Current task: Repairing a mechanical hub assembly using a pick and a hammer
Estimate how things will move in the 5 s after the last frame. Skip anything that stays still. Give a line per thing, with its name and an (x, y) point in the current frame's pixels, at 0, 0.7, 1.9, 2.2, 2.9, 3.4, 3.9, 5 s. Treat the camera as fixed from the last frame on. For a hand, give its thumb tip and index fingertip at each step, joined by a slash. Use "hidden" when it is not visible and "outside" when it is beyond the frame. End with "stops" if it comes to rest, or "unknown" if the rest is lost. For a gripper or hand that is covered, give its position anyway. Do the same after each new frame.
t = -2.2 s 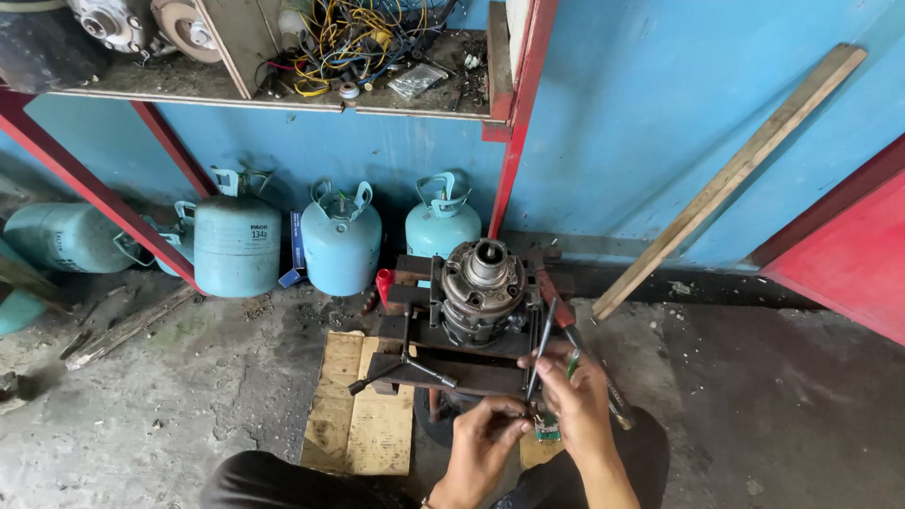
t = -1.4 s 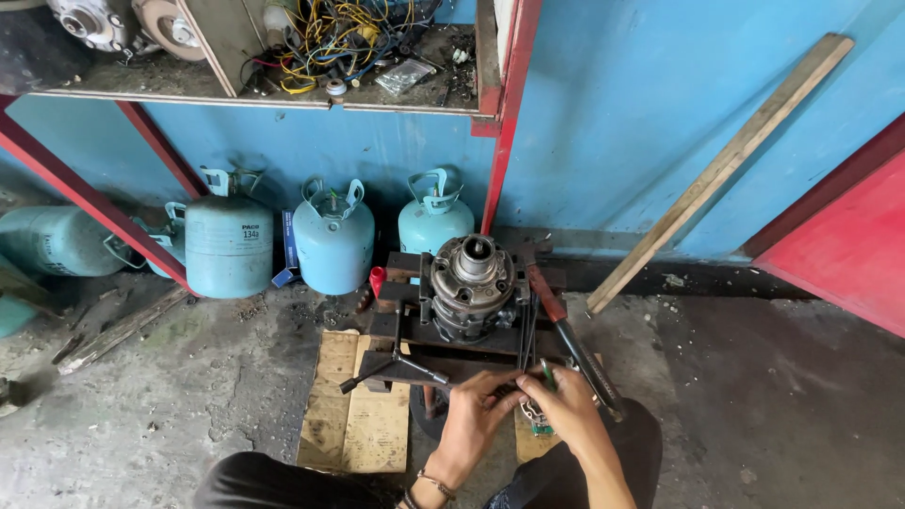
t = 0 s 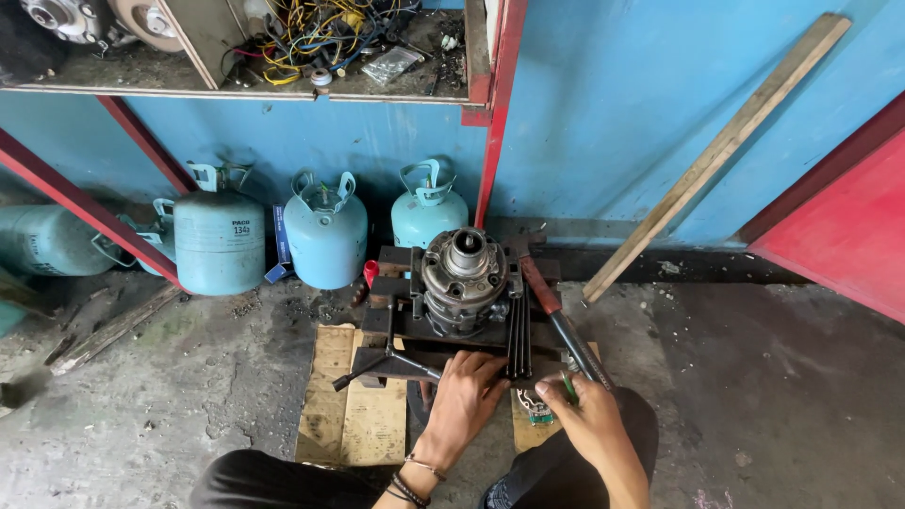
green L-shaped hex key: (568, 385) (552, 353) (528, 292) (522, 302) (534, 315) (531, 317) (532, 329) (518, 284)
left hand: (505, 383)/(504, 360) (524, 384)/(520, 388) (485, 282)/(517, 265) (486, 283)/(511, 271) (477, 292)/(514, 273) (496, 289)/(512, 272) (493, 291)/(511, 276) (506, 291)/(515, 267)
right hand: (540, 391)/(544, 395) (582, 327)/(559, 324) (551, 317)/(544, 308) (538, 335)/(528, 338) (554, 368)/(547, 325) (548, 361)/(562, 315) (445, 432)/(400, 399) (529, 314)/(541, 285)

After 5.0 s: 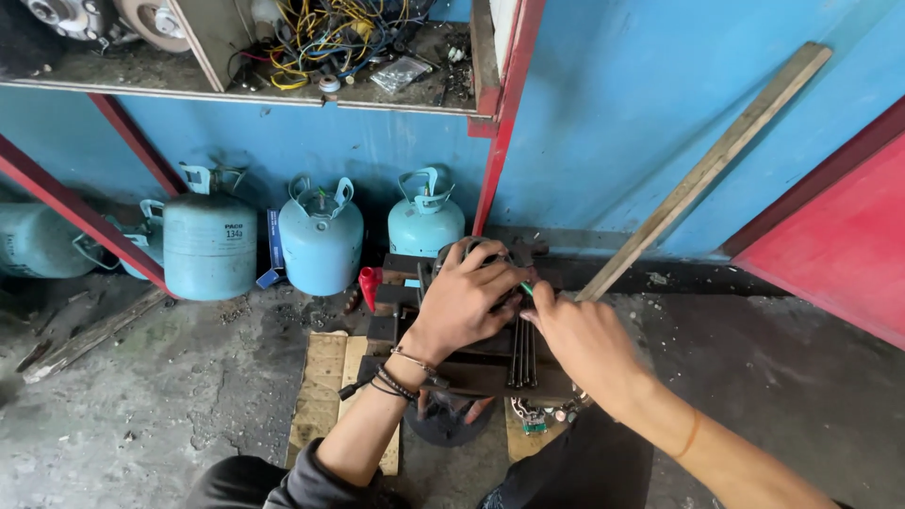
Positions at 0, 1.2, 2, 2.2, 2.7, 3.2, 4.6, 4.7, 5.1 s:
green L-shaped hex key: (527, 290) (524, 278) (530, 282) (538, 279) (546, 282) (542, 280) (538, 303) (536, 304) (519, 348)
left hand: (517, 296)/(526, 273) (505, 267)/(488, 249) (510, 279)/(501, 257) (517, 281)/(505, 260) (518, 280)/(508, 259) (516, 280)/(506, 257) (512, 308)/(540, 280) (503, 307)/(534, 283) (516, 305)/(541, 288)
right hand: (537, 319)/(548, 291) (569, 305)/(554, 288) (564, 279)/(548, 265) (555, 261)/(552, 259) (546, 293)/(565, 284) (562, 294)/(565, 318) (544, 314)/(555, 314) (540, 317)/(550, 321) (522, 350)/(521, 352)

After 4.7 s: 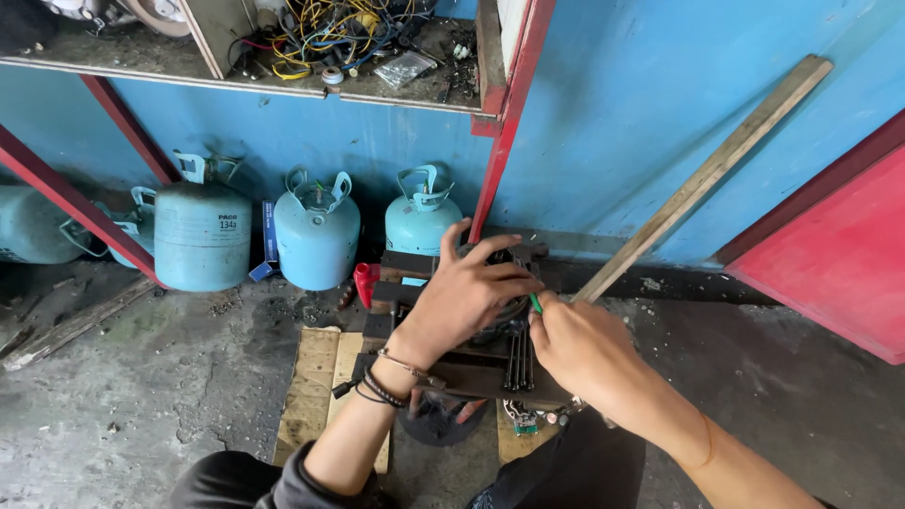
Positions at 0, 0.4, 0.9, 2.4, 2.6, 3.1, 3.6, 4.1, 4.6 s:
green L-shaped hex key: (536, 304) (518, 348) (531, 344) (565, 304) (552, 322) (537, 339) (564, 272) (541, 242) (566, 301)
left hand: (503, 307)/(535, 283) (516, 305)/(541, 289) (505, 300)/(532, 285) (511, 292)/(535, 276) (496, 293)/(528, 281) (504, 296)/(529, 284) (517, 284)/(527, 274) (525, 281)/(535, 270) (506, 290)/(529, 275)
right hand: (540, 317)/(550, 321) (521, 351)/(520, 352) (525, 381)/(526, 389) (603, 333)/(596, 336) (573, 369)/(556, 360) (540, 391)/(524, 375) (595, 272)/(594, 262) (552, 223)/(542, 205) (606, 328)/(600, 335)

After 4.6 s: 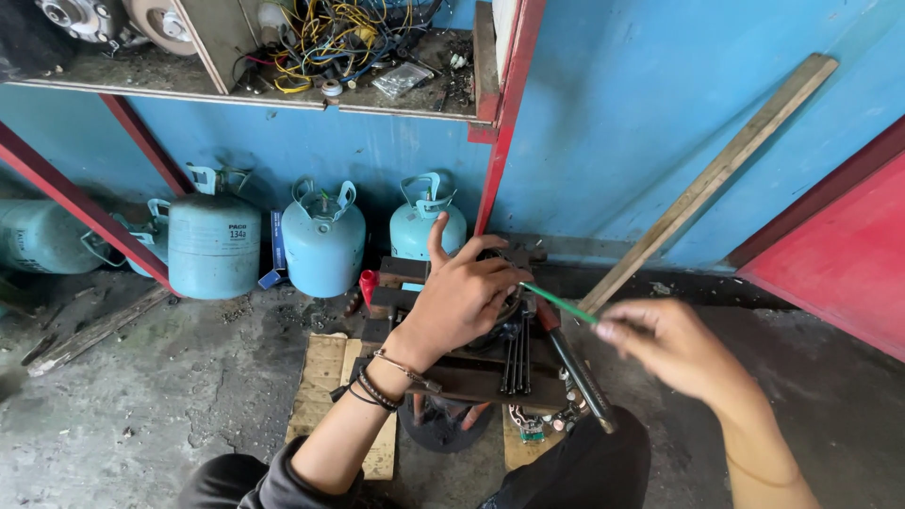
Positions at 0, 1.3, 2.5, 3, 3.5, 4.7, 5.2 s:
green L-shaped hex key: (561, 304) (537, 241) (557, 323) (542, 343) (545, 339) (556, 247) (550, 331)
left hand: (502, 292)/(524, 277) (510, 283)/(526, 260) (499, 292)/(527, 279) (497, 298)/(524, 285) (500, 300)/(525, 286) (519, 280)/(530, 274) (499, 298)/(525, 285)
right hand: (603, 331)/(598, 338) (548, 221)/(541, 204) (592, 374)/(595, 367) (550, 412)/(560, 386) (563, 403)/(567, 376) (569, 242)/(574, 224) (568, 393)/(566, 380)

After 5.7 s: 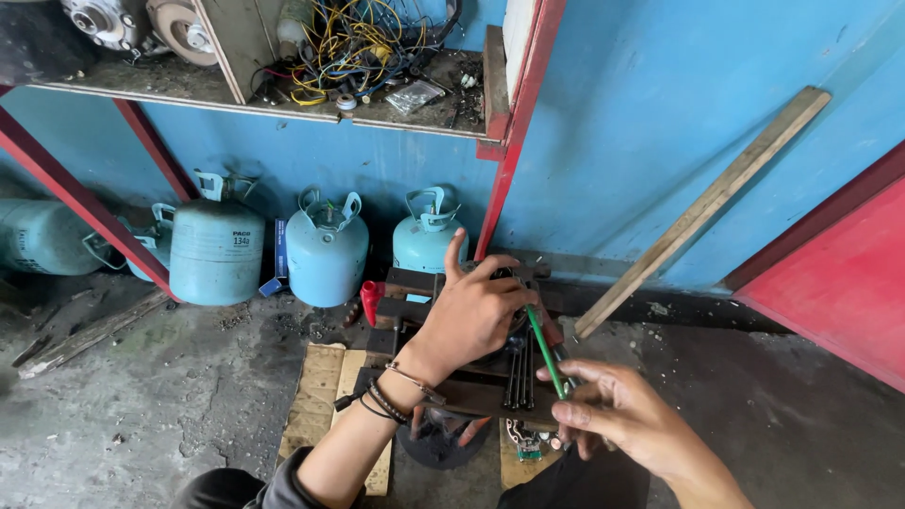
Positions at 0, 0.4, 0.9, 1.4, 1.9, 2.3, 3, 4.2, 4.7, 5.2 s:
green L-shaped hex key: (544, 351) (535, 363) (554, 278) (539, 254) (568, 322) (550, 344) (532, 259) (545, 351) (526, 360) (518, 363)
left hand: (503, 311)/(530, 297) (506, 317)/(534, 307) (517, 302)/(529, 287) (527, 298)/(537, 289) (508, 306)/(533, 290) (505, 308)/(527, 299) (521, 297)/(532, 286) (506, 309)/(528, 297) (500, 318)/(528, 302) (501, 316)/(525, 301)
right hand: (556, 413)/(540, 376) (533, 427)/(524, 406) (578, 255)/(575, 253) (548, 218)/(542, 224) (606, 355)/(607, 356) (567, 393)/(567, 375) (538, 238)/(529, 229) (557, 410)/(540, 380) (519, 424)/(517, 425) (506, 429)/(502, 433)

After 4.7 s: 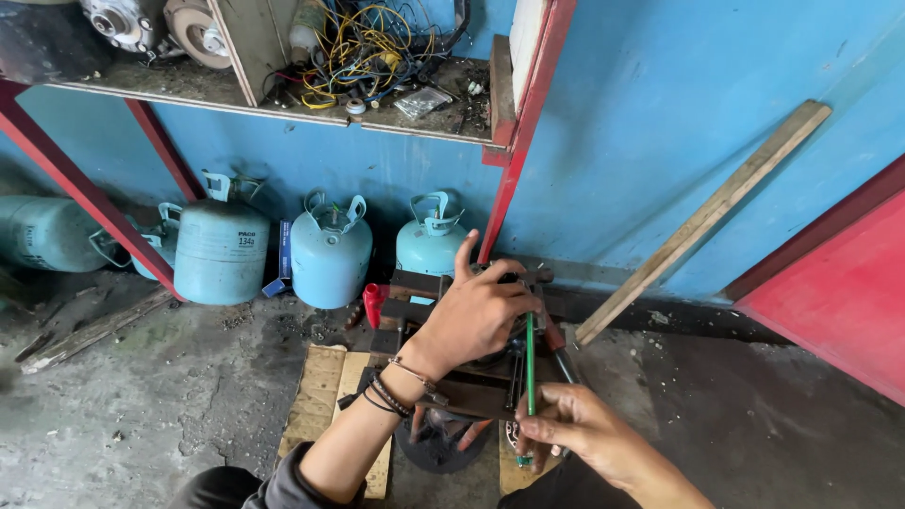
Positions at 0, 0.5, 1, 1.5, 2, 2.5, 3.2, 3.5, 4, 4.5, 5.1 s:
green L-shaped hex key: (530, 362) (522, 365) (542, 359) (561, 277) (560, 265) (567, 342) (561, 343) (565, 285) (533, 260) (573, 310) (550, 350)
left hand: (505, 320)/(533, 304) (505, 319)/(530, 304) (512, 316)/(533, 303) (532, 300)/(538, 286) (538, 300)/(548, 286) (516, 308)/(542, 295) (516, 312)/(535, 298) (530, 300)/(536, 291) (532, 300)/(537, 298) (530, 296)/(539, 288) (520, 311)/(540, 298)
right hand: (523, 426)/(520, 427) (509, 431)/(505, 435) (543, 417)/(540, 430) (577, 260)/(574, 254) (577, 237)/(572, 231) (590, 392)/(593, 388) (588, 390)/(586, 381) (594, 265)/(594, 261) (530, 219)/(528, 210) (616, 320)/(613, 323) (558, 404)/(546, 389)

